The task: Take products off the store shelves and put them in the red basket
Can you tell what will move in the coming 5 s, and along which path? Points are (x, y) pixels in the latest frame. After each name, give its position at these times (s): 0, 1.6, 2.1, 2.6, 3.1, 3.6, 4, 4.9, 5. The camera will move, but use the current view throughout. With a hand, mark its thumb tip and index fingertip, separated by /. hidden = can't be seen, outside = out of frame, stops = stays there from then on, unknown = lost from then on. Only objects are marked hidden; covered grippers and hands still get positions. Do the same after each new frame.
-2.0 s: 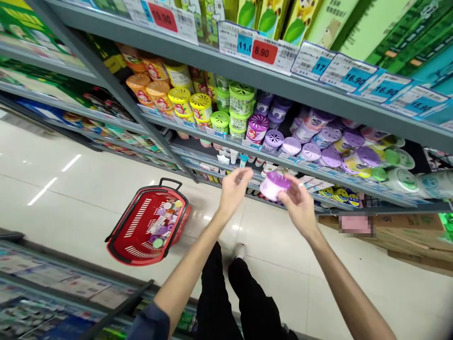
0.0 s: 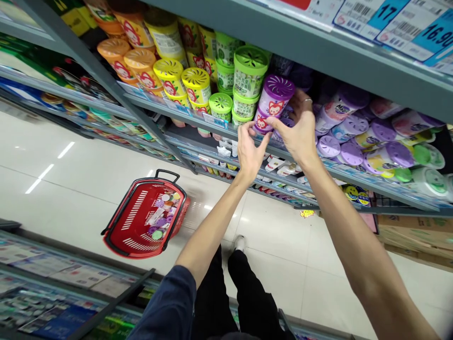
purple air freshener tub with cartoon fox: hidden hidden hidden (123, 218) (149, 249) (291, 286) (251, 259) (286, 190) (315, 135)
left hand: (268, 132)/(255, 126) (148, 237)/(146, 239) unknown
right hand: (271, 117)/(289, 92) (214, 260)/(222, 259) (200, 254)/(207, 257) (178, 243)/(186, 245) (142, 260)/(171, 216) (310, 302)/(299, 259) (255, 265)/(255, 248) (283, 204)/(299, 180) (311, 151)/(336, 121)

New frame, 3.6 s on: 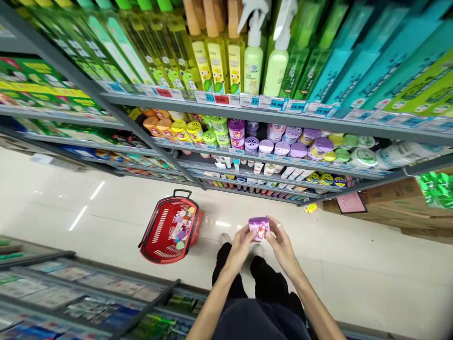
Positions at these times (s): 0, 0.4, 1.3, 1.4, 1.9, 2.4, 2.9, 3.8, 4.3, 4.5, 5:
purple air freshener tub with cartoon fox: (259, 228) (247, 234) (251, 177) (251, 145) (234, 124) (232, 123) (234, 122) hidden hidden hidden hidden
left hand: (258, 227)/(264, 223) (245, 231)/(251, 229) (241, 184)/(241, 179) (234, 158)/(234, 153) (237, 133)/(231, 123) (236, 132)/(232, 122) (237, 132)/(232, 125) (192, 248)/(195, 248) (169, 246)/(168, 247) (180, 231)/(179, 231) (187, 227)/(186, 227)
right hand: (266, 230)/(267, 216) (249, 235)/(251, 227) (250, 185)/(259, 170) (252, 152)/(264, 135) (237, 125)/(242, 112) (233, 125)/(240, 118) (234, 128)/(239, 117) (240, 243)/(242, 244) (212, 252)/(220, 246) (205, 246)/(211, 237) (202, 239)/(207, 232)

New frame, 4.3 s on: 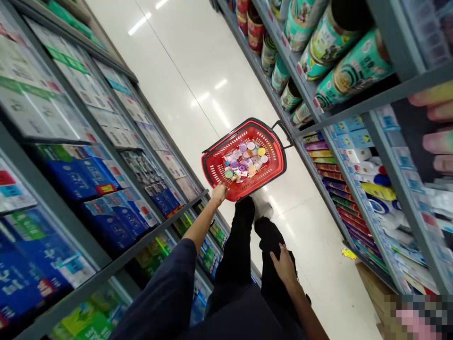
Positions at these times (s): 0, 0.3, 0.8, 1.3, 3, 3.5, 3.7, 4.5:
purple air freshener tub with cartoon fox: hidden (243, 167) (244, 170) (260, 180) outside hidden hidden hidden
left hand: (230, 190)/(228, 187) (241, 171)/(238, 168) (246, 170)/(245, 167) (271, 173)/(261, 183) (373, 256)/(359, 245) unknown
right hand: (273, 253)/(278, 245) (264, 230)/(273, 222) (266, 220)/(272, 214) (278, 235)/(275, 226) outside unknown

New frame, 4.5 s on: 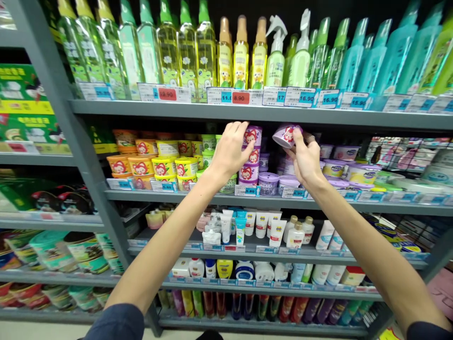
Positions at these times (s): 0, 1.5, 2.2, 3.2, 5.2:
purple air freshener tub with cartoon fox: (288, 137) (236, 245) (222, 267) (207, 276) (233, 248)
left hand: (255, 139)/(251, 124) (241, 260)/(230, 234) (225, 280)/(215, 251) (209, 289)/(200, 259) (245, 243)/(217, 252)
right hand: (296, 126)/(296, 132) (281, 165)/(280, 161) (246, 131)/(250, 127) unknown

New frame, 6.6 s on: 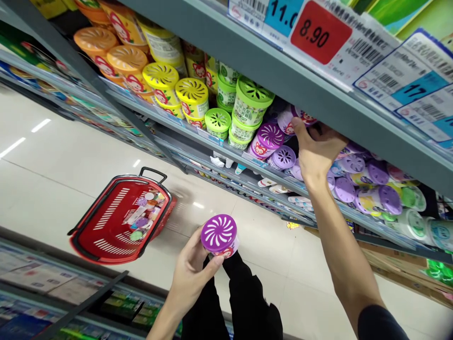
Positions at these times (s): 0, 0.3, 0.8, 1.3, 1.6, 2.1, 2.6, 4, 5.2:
purple air freshener tub with cartoon fox: (286, 120) (297, 132) (291, 130) (288, 129) (286, 127) (284, 128) (285, 124) (277, 130) hidden
purple air freshener tub with cartoon fox: (304, 115) (318, 130) (305, 129) (304, 126) (303, 123) (300, 122) (301, 121) (290, 126) (289, 118)
purple air freshener tub with cartoon fox: (220, 236) (220, 236) (223, 238) (219, 239) (212, 240) (218, 233) (265, 174) (270, 184) (273, 190)
left hand: (224, 249)/(215, 225) (223, 250)/(215, 225) (227, 249)/(218, 227) (220, 254)/(215, 226) (213, 255)/(208, 227) (221, 245)/(216, 220) (268, 192)/(266, 161) (271, 201)/(270, 172) (281, 208)/(275, 180)
right hand: (295, 119)/(315, 109) (302, 136)/(319, 134) (288, 142)/(305, 133) (287, 137)/(304, 134) (286, 137)/(305, 131) (285, 132)/(305, 129) (284, 130)/(304, 129) (275, 140)/(292, 129) (274, 123)/(284, 128)

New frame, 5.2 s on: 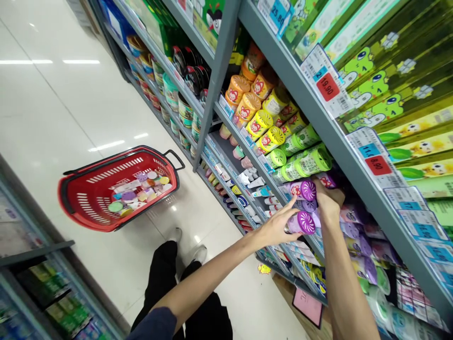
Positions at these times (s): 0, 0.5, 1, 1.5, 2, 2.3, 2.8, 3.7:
purple air freshener tub with cartoon fox: hidden (325, 198) (329, 202) (335, 210) (336, 208) (328, 197) (325, 194) (320, 190)
purple air freshener tub with cartoon fox: (326, 181) (345, 204) (351, 210) (358, 221) (358, 218) (347, 204) (343, 201) (337, 195)
purple air freshener tub with cartoon fox: (302, 223) (306, 222) (302, 222) (310, 227) (311, 228) (311, 227) (308, 236) (307, 223)
left hand: (306, 239)/(306, 217) (305, 233)/(310, 214) (301, 234)/(302, 212) (310, 240)/(312, 220) (309, 239)/(312, 220) (308, 240)/(312, 220) (308, 250)/(311, 226) (307, 236)/(310, 215)
right hand: (315, 179)/(319, 185) (334, 198)/(335, 203) (339, 205)/(345, 210) (344, 215)/(356, 216) (342, 213)/(351, 217) (333, 202)/(337, 204) unknown

